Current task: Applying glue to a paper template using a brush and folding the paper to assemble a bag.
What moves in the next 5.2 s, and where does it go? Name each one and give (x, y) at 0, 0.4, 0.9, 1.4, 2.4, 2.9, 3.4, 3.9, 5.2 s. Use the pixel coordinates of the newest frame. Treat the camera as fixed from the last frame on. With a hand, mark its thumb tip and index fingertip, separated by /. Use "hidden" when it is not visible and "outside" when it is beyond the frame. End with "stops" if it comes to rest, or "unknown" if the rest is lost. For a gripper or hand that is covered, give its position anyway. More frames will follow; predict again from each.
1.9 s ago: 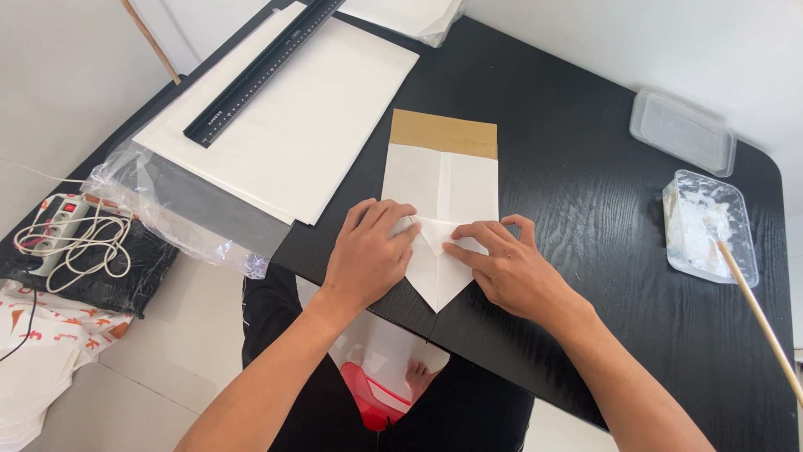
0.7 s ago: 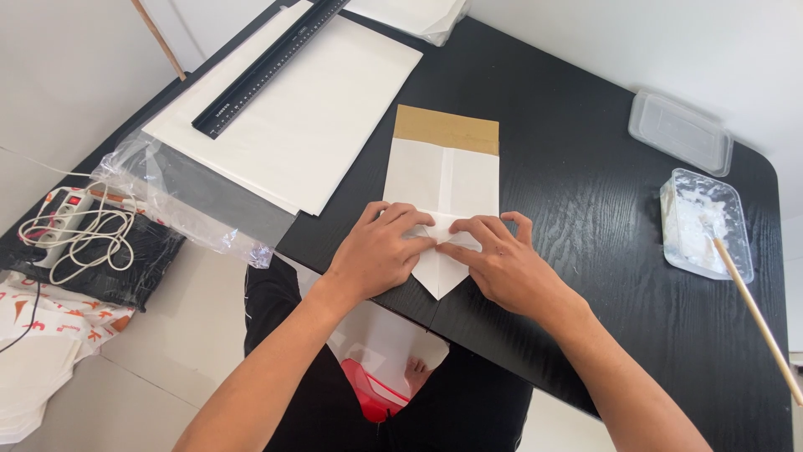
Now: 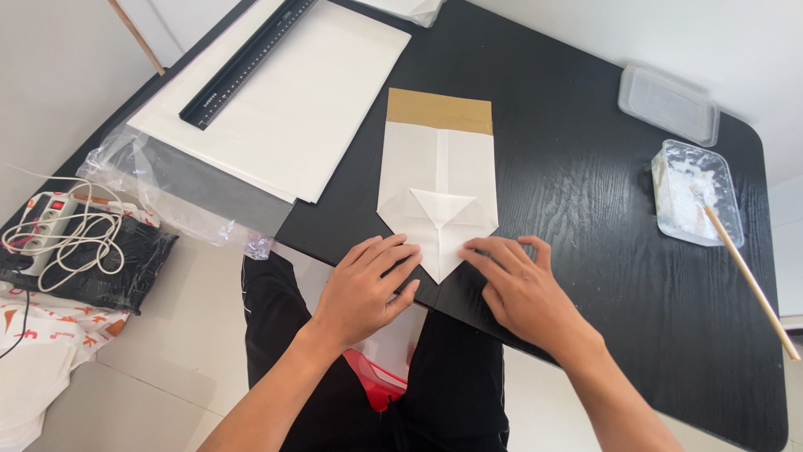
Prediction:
white paper bag with brown cardboard template: (439, 178) (439, 181) (439, 182) (436, 190) (438, 203) (438, 200) (439, 208) (453, 212) (457, 208)
left hand: (418, 281)/(421, 259) (426, 296)/(429, 271) (431, 306)/(418, 252) (429, 310)/(431, 271) (444, 312)/(452, 290) (431, 304)/(431, 307) (411, 293)/(404, 288) (408, 290)/(405, 287) (459, 308)/(452, 309)
right hand: (496, 279)/(462, 261) (483, 297)/(449, 271) (485, 290)/(470, 249) (484, 296)/(447, 274) (482, 330)/(466, 281) (464, 316)/(461, 269) (440, 328)/(458, 286) (455, 317)/(453, 305) (456, 318)/(460, 301)

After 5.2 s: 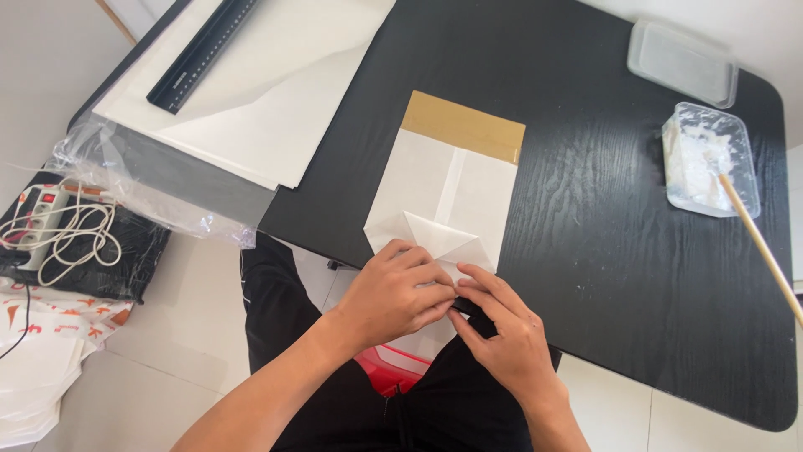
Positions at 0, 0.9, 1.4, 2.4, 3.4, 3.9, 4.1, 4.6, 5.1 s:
white paper bag with brown cardboard template: (449, 188) (447, 198) (446, 194) (436, 180) (434, 169) (435, 149) (439, 138) (446, 137) (450, 135)
long wooden glue brush: (760, 244) (760, 244) (760, 244) (760, 244) (760, 244) (760, 244) (760, 244) outside outside
left hand: (454, 295)/(446, 296) (419, 293)/(422, 280) (416, 277)/(407, 277) (419, 258)/(441, 245) (422, 240)/(437, 223) (436, 222)/(441, 198) (432, 226)/(433, 213) (434, 224)/(434, 225) (435, 225)/(433, 223)
right hand: (451, 306)/(455, 288) (463, 303)/(463, 298) (474, 286)/(473, 287) (471, 255)/(485, 262) (480, 256)/(486, 240) (553, 266)/(579, 239) (672, 265)/(729, 261) outside outside

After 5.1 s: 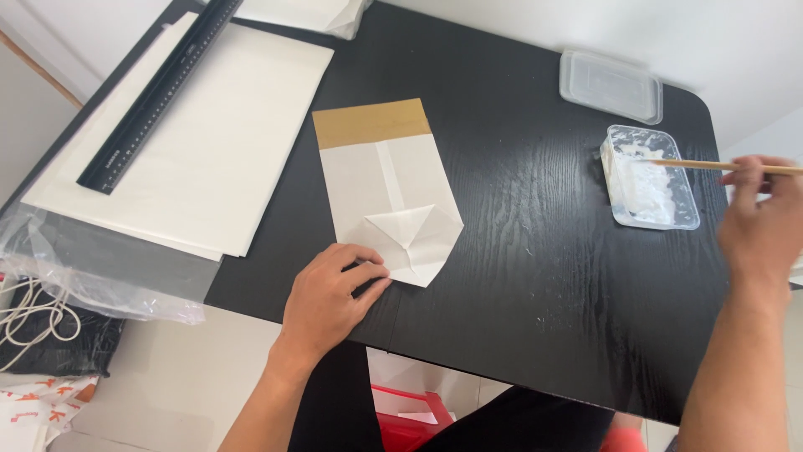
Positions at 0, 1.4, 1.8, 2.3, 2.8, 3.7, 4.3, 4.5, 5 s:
long wooden glue brush: (724, 166) (733, 165) (738, 168) (758, 203) (767, 196) (560, 314) (554, 316) stops
right hand: (754, 160)/(740, 165) (747, 154)/(721, 170) (781, 158)/(758, 167) (795, 191)/(763, 203) outside (588, 307)/(573, 316) (577, 308)/(565, 316) stops

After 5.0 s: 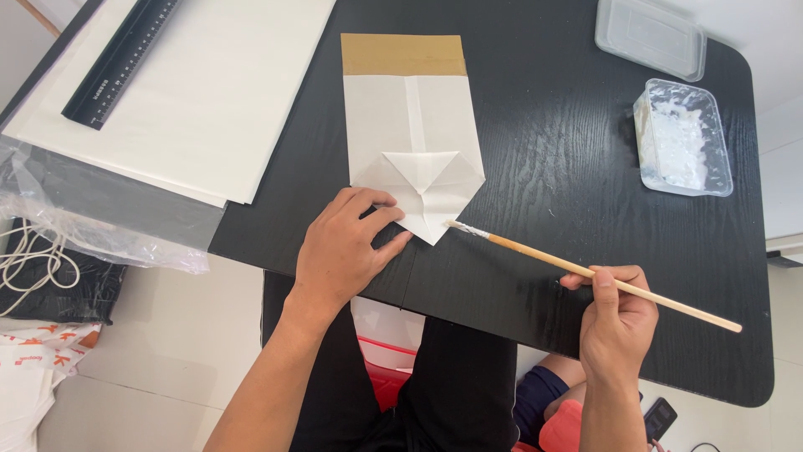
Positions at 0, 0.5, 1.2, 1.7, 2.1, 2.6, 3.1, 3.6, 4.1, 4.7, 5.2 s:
long wooden glue brush: (592, 275) (596, 276) (590, 282) (592, 290) (584, 299) (583, 299) (602, 284) (624, 251) (581, 253) (576, 263) (598, 278)
right hand: (603, 268)/(593, 273) (608, 271)/(597, 275) (600, 279)/(592, 278) (594, 291)/(593, 282) (587, 299)/(581, 291) (581, 297)/(577, 289) (620, 289)/(608, 283) (605, 238)/(597, 243) (549, 241)/(545, 245) (537, 250)/(535, 247) (557, 262)/(556, 261)

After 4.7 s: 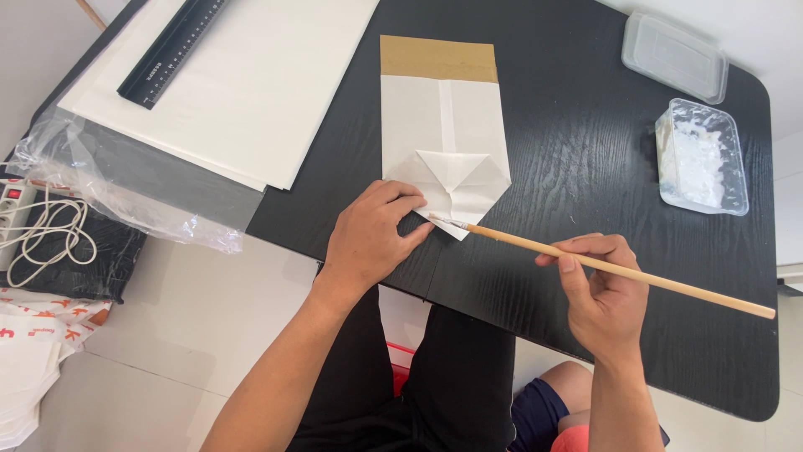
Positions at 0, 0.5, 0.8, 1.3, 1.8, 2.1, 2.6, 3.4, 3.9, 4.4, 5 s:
long wooden glue brush: (601, 265) (622, 280) (609, 268) (638, 275) (614, 297) (609, 298) (606, 305) (629, 297) (615, 303) (613, 300) (623, 302)
right hand: (564, 251)/(562, 248) (583, 263)/(581, 262) (573, 256)/(573, 253) (608, 261)/(606, 261) (605, 292)/(602, 285) (599, 293)/(597, 285) (593, 299)/(592, 294) (622, 289)/(619, 288) (608, 290)/(613, 299) (603, 286)/(602, 291) (618, 288)/(618, 290)

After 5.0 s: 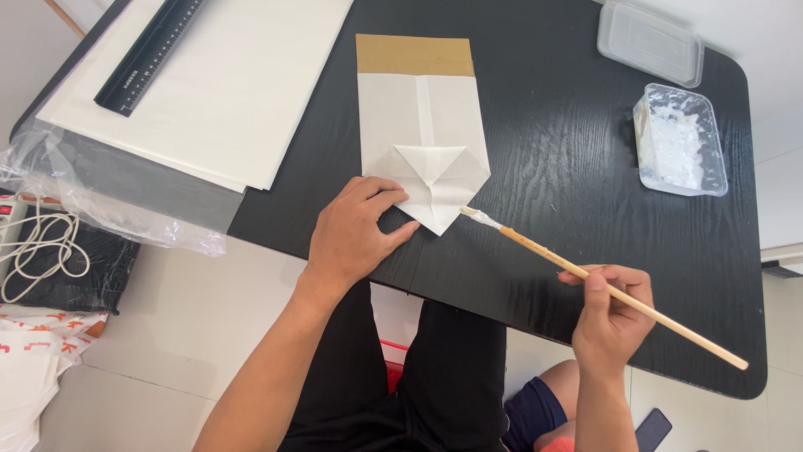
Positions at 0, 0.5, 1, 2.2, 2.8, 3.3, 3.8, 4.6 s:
long wooden glue brush: (602, 286) (577, 274) (613, 267) (689, 265) (673, 243) (646, 229) (635, 231) (791, 140)
left hand: (414, 224)/(404, 199) (418, 224)/(407, 197) (412, 224)/(406, 198) (415, 219)/(407, 194) (438, 224)/(437, 191) (442, 228)/(443, 198) (442, 230)/(441, 207) (441, 228)/(439, 204)
right hand: (596, 273)/(597, 275) (554, 255)/(551, 258) (608, 252)/(597, 247) (674, 257)/(675, 249) (675, 244)/(665, 234) (615, 223)/(619, 219) (575, 223)/(577, 219) (798, 140)/(798, 138)

